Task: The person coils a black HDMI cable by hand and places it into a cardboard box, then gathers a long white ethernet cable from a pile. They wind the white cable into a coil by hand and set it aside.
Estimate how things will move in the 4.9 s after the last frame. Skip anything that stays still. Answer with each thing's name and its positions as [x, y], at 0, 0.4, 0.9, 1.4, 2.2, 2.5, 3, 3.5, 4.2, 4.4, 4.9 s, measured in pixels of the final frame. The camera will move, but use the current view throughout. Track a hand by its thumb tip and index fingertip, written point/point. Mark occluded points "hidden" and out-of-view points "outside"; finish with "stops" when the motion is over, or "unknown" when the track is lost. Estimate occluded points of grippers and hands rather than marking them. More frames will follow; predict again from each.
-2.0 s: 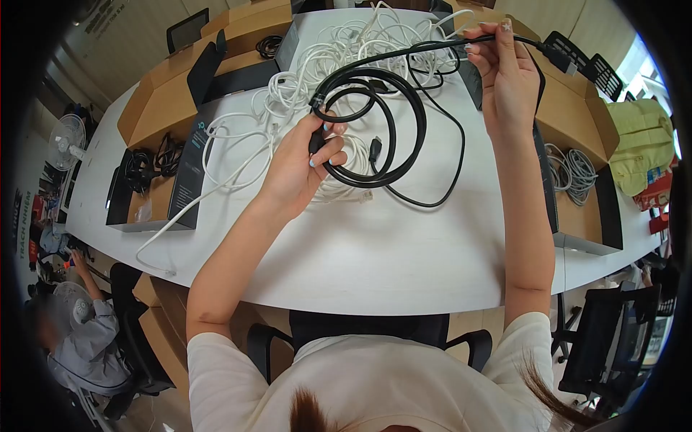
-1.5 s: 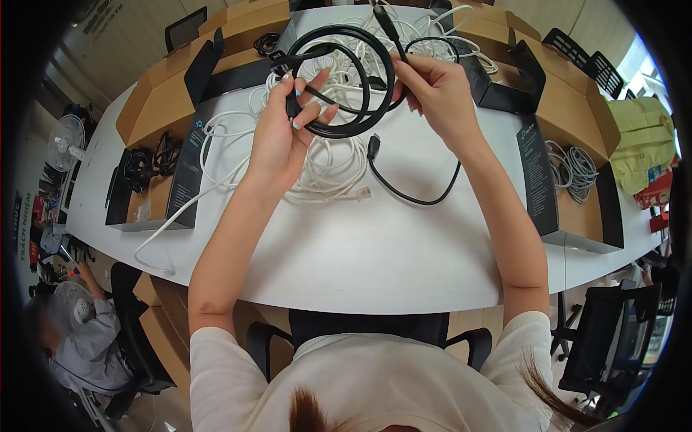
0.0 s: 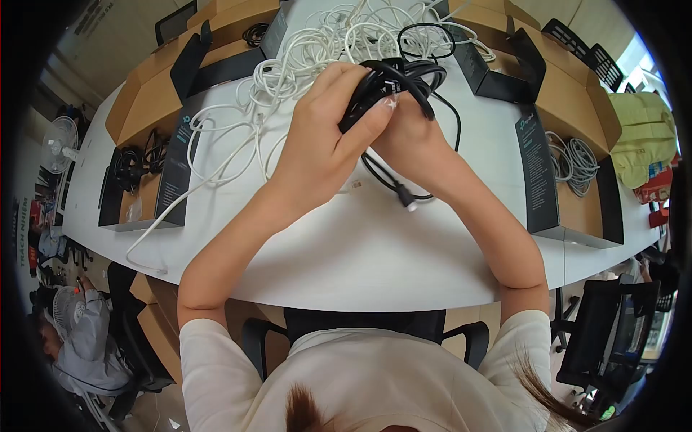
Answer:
black HDMI cable: [389, 84] [354, 57] [331, 64] [346, 59] [375, 63] [331, 62] [271, 90] [318, 78] [352, 136] [355, 152] [251, 126]
left hand: [389, 109]/[376, 89] [331, 65]/[327, 61] [303, 71]/[291, 57] [304, 79]/[295, 53] [313, 70]/[309, 44] [282, 63]/[274, 39] [231, 81]/[227, 60] [288, 104]/[288, 96] [328, 127]/[308, 73] [348, 163]/[338, 138] [239, 115]/[242, 114]
right hand: [362, 107]/[355, 108] [334, 95]/[334, 91] [327, 90]/[310, 99] [354, 68]/[342, 73] [372, 57]/[355, 64] [344, 78]/[336, 96] [348, 86]/[346, 110] [373, 56]/[370, 63] [345, 120]/[361, 102] [341, 133]/[350, 101] [326, 92]/[307, 72]

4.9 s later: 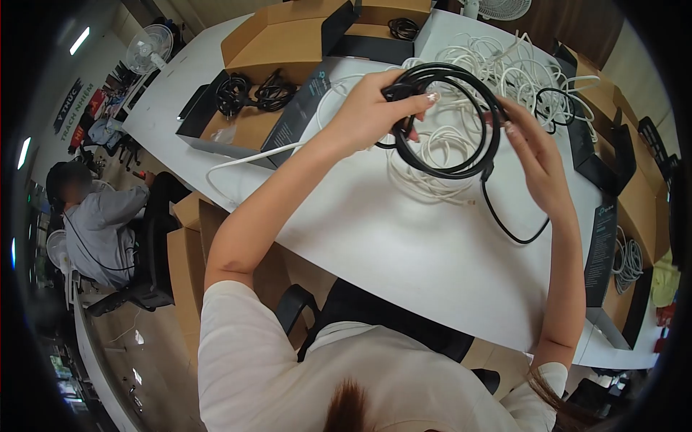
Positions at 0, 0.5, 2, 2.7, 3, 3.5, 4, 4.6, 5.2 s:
black HDMI cable: [446, 119] [253, 81] [253, 127] [250, 123] stops
black HDMI cable: [530, 238] [530, 238] [530, 238] [530, 238] [530, 238] [530, 238] [557, 196] [545, 198] [516, 162]
left hand: [434, 102]/[428, 102] [245, 75]/[243, 83] [263, 136]/[259, 112] [233, 107]/[242, 89] [223, 109]/[230, 93] [424, 235]/[445, 225] [476, 229]/[479, 236] [484, 175]/[479, 222] [465, 205]/[450, 194]
right hand: [510, 126]/[497, 100] [281, 86]/[284, 66] [319, 102]/[319, 90] [509, 101]/[497, 78] [533, 108]/[521, 84] [554, 197]/[559, 192] [519, 262]/[522, 253] [497, 269]/[504, 255] [520, 167]/[538, 165]

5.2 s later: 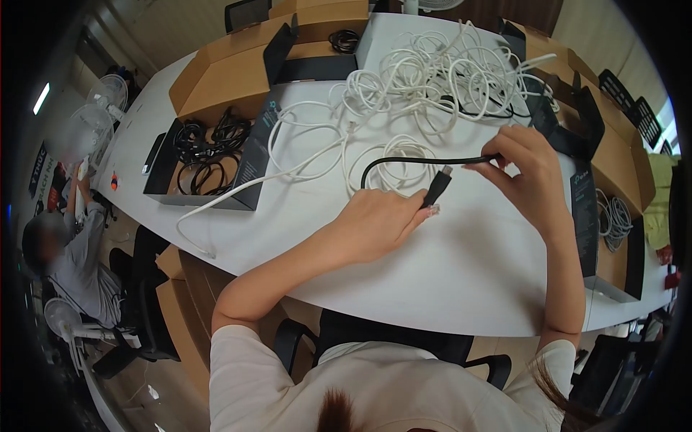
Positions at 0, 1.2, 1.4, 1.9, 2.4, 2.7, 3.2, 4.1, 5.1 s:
black HDMI cable: [205, 175] [205, 175] [205, 175] [213, 170] [217, 170] [212, 173] [211, 168] [331, 19] [305, 53]
black HDMI cable: [476, 160] [457, 183] [450, 184] [452, 183] [451, 182] [451, 183] [448, 182] [446, 184] [447, 191]
left hand: [429, 217]/[413, 208] [294, 163]/[286, 147] [184, 163]/[168, 167] [203, 174]/[201, 147] [206, 174]/[206, 152] [211, 177]/[209, 154] [197, 167]/[194, 143] [308, 28]/[300, 30] [294, 58]/[281, 58]
right hand: [479, 167]/[497, 161] [448, 186]/[452, 180] [446, 187]/[449, 180] [445, 185]/[449, 180] [445, 187]/[448, 180] [447, 186]/[448, 181] [447, 186]/[452, 180] [447, 186]/[453, 180] [448, 182]/[447, 178]

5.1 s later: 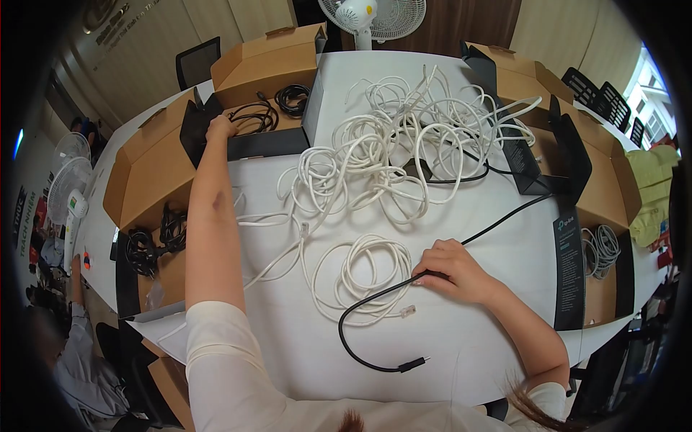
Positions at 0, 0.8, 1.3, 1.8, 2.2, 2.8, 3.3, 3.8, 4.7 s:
black HDMI cable: [422, 275] [420, 278] [594, 384] [443, 355] [460, 363] [377, 345] [404, 315] [428, 345] [249, 366]
left hand: [239, 126]/[227, 126] [343, 270]/[339, 200] outside [474, 221]/[480, 143] [433, 392]/[412, 392] [83, 396]/[51, 158] [436, 339]/[428, 333] [396, 391]/[414, 405] outside
right hand: [423, 283]/[420, 278] [422, 284]/[424, 280] [615, 257]/[597, 249] [467, 329]/[468, 314] [511, 330]/[522, 310] [428, 310]/[434, 298] [469, 305]/[472, 290] [476, 276]/[462, 248] [475, 156]/[470, 146]

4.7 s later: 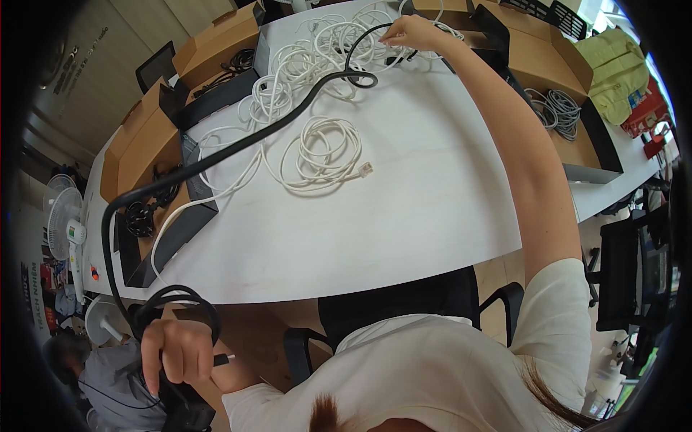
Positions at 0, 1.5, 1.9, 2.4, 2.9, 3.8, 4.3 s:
black HDMI cable: [205, 164] [268, 57] [277, 76] [264, 191] [358, 168] [246, 170] [272, 202]
left hand: [156, 380]/[157, 389] [214, 176]/[207, 165] [214, 166]/[211, 153] [149, 201]/[144, 196] [380, 221]/[370, 199] [154, 235]/[157, 200] [310, 196]/[313, 199]
right hand: [388, 42]/[384, 39] [408, 110]/[402, 98] [367, 114]/[347, 95] [377, 162]/[342, 158] [405, 85]/[383, 77] [388, 126]/[382, 122] [391, 192]/[396, 175]

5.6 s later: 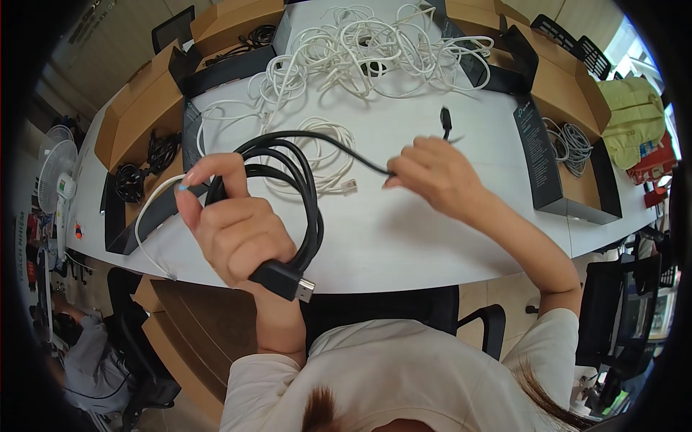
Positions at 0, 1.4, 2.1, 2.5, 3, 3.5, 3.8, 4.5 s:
black HDMI cable: [283, 189] [387, 214] [394, 203] [384, 181] [386, 185] [391, 202] [390, 203] [387, 174]
left hand: [176, 191]/[182, 179] [414, 277]/[414, 231] [394, 189]/[391, 198] [374, 177]/[378, 174] [382, 178]/[386, 174] [385, 191]/[392, 175] [388, 196]/[389, 173] [378, 174]/[376, 143]
right hand: [387, 187]/[406, 175] [425, 213]/[414, 191] [403, 180]/[398, 162] [410, 157]/[404, 155] [405, 185]/[397, 162] [421, 195]/[397, 157] [413, 205]/[397, 163] [409, 172]/[396, 148]

